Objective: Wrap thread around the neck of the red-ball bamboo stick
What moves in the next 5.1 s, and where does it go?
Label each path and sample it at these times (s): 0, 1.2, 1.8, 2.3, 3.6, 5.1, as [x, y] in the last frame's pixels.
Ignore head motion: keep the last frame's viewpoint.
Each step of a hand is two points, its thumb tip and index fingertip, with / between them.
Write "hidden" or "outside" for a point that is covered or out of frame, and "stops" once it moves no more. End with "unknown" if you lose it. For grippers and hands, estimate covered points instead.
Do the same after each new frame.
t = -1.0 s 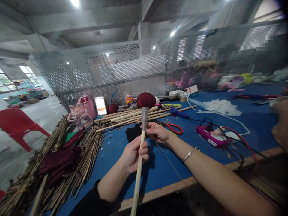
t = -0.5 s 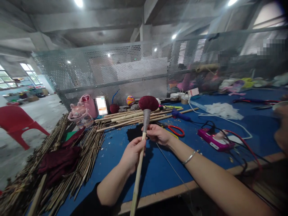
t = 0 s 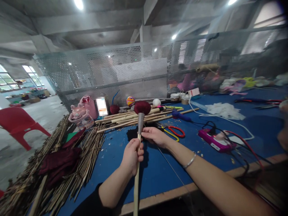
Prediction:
left hand: [141, 137]/[140, 140] [142, 137]/[144, 139] [146, 140]/[144, 142] [146, 139]/[146, 142] [144, 138]/[148, 141] [143, 138]/[144, 142]

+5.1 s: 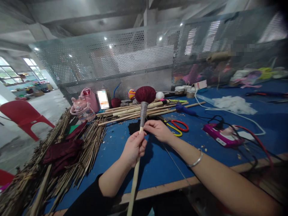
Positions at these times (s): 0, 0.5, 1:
bamboo stick with dark red ball head: [140, 145] [143, 148] [145, 150]
left hand: [145, 131]/[146, 135] [144, 130]/[149, 140] [143, 131]/[142, 134]

